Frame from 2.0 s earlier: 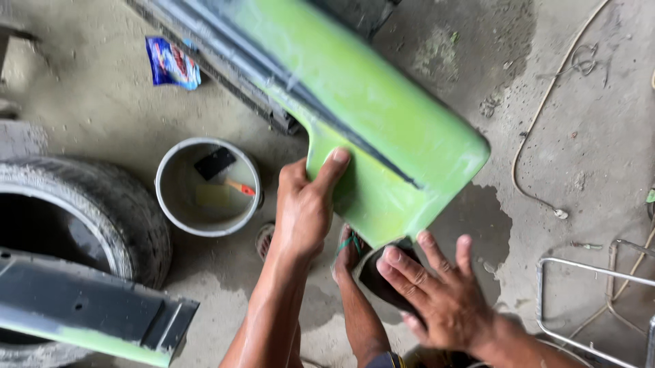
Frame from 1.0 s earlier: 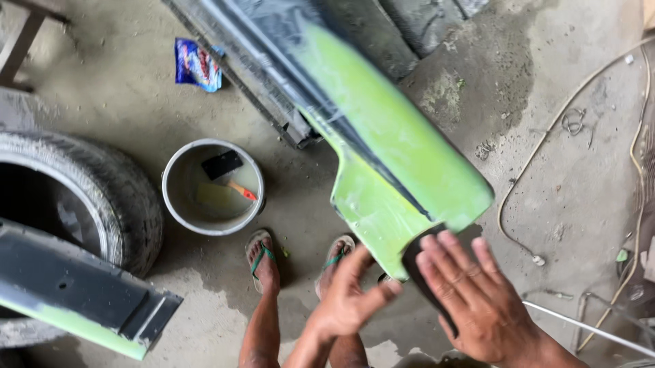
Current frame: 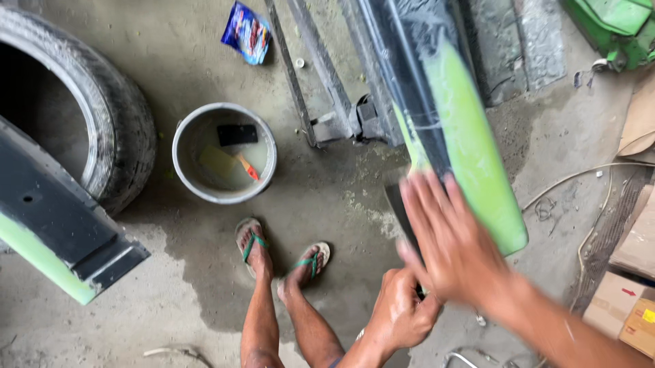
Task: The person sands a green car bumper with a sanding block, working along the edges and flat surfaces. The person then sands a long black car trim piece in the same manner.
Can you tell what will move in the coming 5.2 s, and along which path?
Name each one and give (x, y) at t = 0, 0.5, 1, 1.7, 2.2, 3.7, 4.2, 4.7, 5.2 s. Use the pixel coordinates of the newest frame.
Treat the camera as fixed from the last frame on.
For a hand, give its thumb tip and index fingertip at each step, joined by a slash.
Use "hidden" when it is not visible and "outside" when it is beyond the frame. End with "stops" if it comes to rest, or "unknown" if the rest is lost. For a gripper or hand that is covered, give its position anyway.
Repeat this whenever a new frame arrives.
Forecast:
long green and black car bumper trim: (438, 118) (430, 114) (436, 115) (430, 114) (433, 121) (430, 119) (436, 121) (409, 111) (398, 195)
dark sandpaper-wrapped sanding block: (407, 213) (405, 207) (384, 189) (397, 249) (390, 196) (420, 268) (395, 205) (405, 283) (403, 281)
left hand: (439, 298)/(418, 300) (437, 289)/(420, 299) (445, 295)/(424, 299) (430, 302)/(413, 305) (431, 295)/(413, 303) (415, 301)/(425, 289) (430, 297)/(413, 299) (415, 297)/(417, 285) (425, 298)/(429, 280)
right hand: (398, 257)/(404, 198) (395, 248)/(397, 190) (386, 228)/(374, 177) (401, 281)/(388, 226) (389, 248)/(395, 188) (414, 300)/(415, 239) (400, 254)/(398, 200) (409, 307)/(394, 250) unknown

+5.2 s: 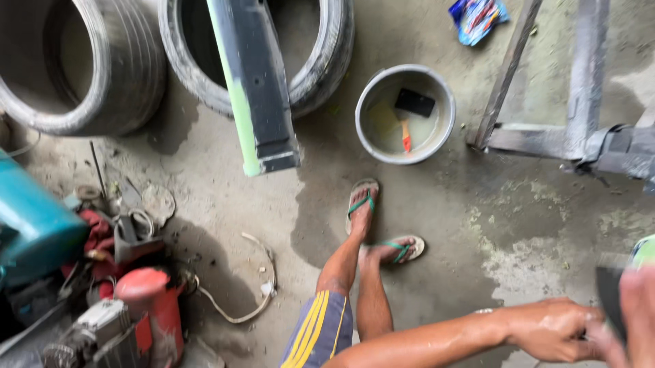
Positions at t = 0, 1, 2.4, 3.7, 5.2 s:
long green and black car bumper trim: (645, 250) outside outside outside outside
dark sandpaper-wrapped sanding block: (654, 337) (645, 329) (607, 339) (609, 354) outside
left hand: (609, 364)/(613, 351) (604, 342)/(616, 346) (587, 282)/(644, 325) (571, 271)/(635, 337) (575, 338)/(602, 324)

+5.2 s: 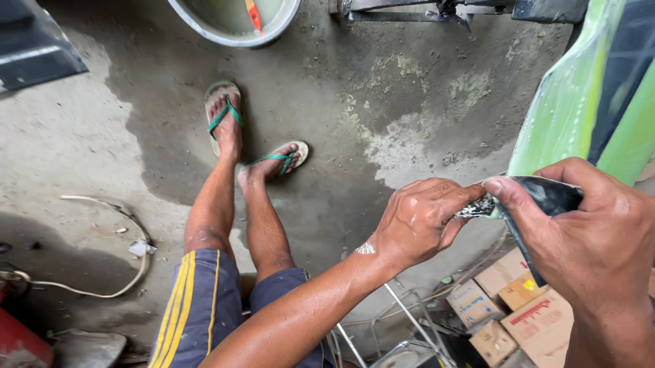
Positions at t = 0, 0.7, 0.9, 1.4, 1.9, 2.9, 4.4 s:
long green and black car bumper trim: (609, 66) (632, 62) outside (639, 39) (631, 73) (645, 88) (591, 50)
dark sandpaper-wrapped sanding block: (537, 210) (527, 238) (569, 152) (532, 242) (524, 246) (496, 253) (574, 225)
left hand: (457, 218)/(482, 197) (462, 222)/(491, 203) (462, 224)/(496, 208) (448, 218)/(482, 196) (456, 220)/(487, 200) (524, 237)/(500, 209) (507, 153)/(493, 147)
right hand: (495, 185)/(532, 202) (501, 216)/(532, 247) (527, 150)/(569, 168) (499, 223)/(523, 233) (493, 218)/(514, 244) (509, 253)/(513, 250) (590, 210)/(566, 215)

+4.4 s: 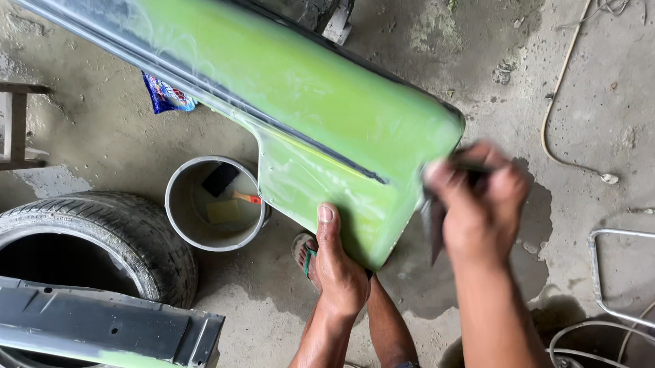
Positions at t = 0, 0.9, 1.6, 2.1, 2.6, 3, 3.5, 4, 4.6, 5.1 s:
long green and black car bumper trim: (292, 92) (302, 87) (299, 84) (260, 87) (235, 79) (232, 66) (240, 66) (225, 55) (233, 47) (230, 61)
dark sandpaper-wrapped sanding block: (442, 199) (399, 269) (414, 233) (519, 269) (352, 230) (283, 194) (217, 172) (220, 174) (207, 152) (249, 192)
left hand: (325, 213)/(346, 187) (345, 222)/(344, 200) (336, 209)/(370, 192) (349, 240)/(371, 223) (328, 251)/(350, 237) (326, 250)/(350, 269) (330, 250)/(343, 268) (316, 251)/(348, 260) (334, 254)/(352, 271) (322, 258)/(355, 264)
right hand: (428, 183)/(437, 190) (382, 225)/(416, 235) (384, 213)/(412, 224) (530, 271)/(514, 221) (341, 235)/(340, 201) (295, 203)/(277, 196) (230, 175)/(210, 172) (227, 177)/(215, 175) (225, 161)/(214, 164) (258, 189)/(249, 202)

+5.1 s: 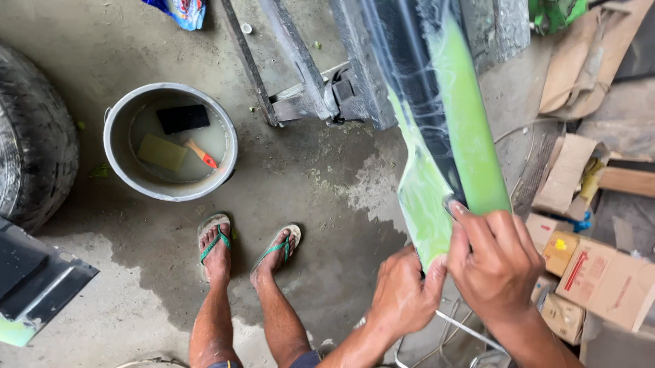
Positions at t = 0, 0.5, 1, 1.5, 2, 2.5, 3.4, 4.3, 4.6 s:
long green and black car bumper trim: (435, 107) (441, 83) (538, 38) outside (557, 10) (555, 59) (518, 23) outside (538, 25)
dark sandpaper-wrapped sanding block: (452, 206) (514, 235) (561, 171) (553, 131) (629, 151) (585, 165) (549, 92) (535, 5) (653, 74)
left hand: (443, 266)/(434, 277) (469, 269)/(448, 285) (604, 254)/(552, 264) (590, 218)/(544, 235) outside/(585, 149) (619, 189)/(554, 153) (593, 198)/(539, 149) (596, 197)/(543, 152) (545, 109)/(512, 87)
right hand: (464, 208)/(450, 213) (507, 234)/(502, 219) (563, 186)/(570, 166) (556, 133)/(549, 117) (624, 138)/(612, 125) (584, 158)/(579, 155) (537, 84)/(538, 86) outside/(528, 7) outside/(641, 22)

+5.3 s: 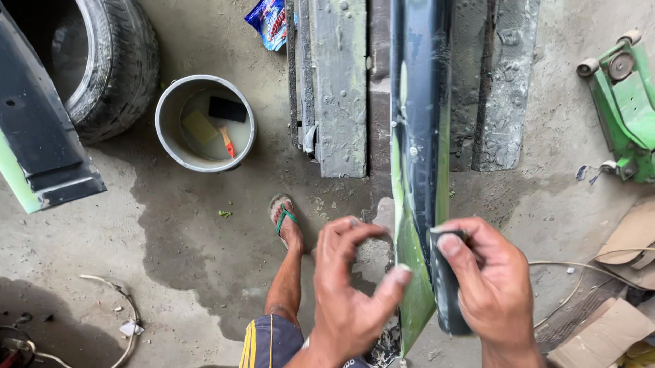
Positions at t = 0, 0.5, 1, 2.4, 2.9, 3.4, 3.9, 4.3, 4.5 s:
long green and black car bumper trim: (422, 143) (422, 143) (422, 143) (416, 113) (417, 111) (414, 101) (411, 86) (415, 105) (410, 93)
dark sandpaper-wrapped sanding block: (450, 278) (437, 297) (431, 222) (411, 164) (412, 182) (412, 145) (409, 115) (417, 161) (414, 124)
left hand: (406, 268)/(385, 236) (414, 283)/(405, 271) (418, 297)/(376, 237) (407, 304)/(402, 256) stops
right hand: (445, 244)/(436, 243) (438, 288)/(433, 274) (432, 218)/(432, 207) (408, 153)/(409, 154) (408, 165)/(410, 166) (411, 138)/(411, 142) (407, 113)/(408, 119) (411, 148)/(410, 153) (408, 121)/(409, 125)

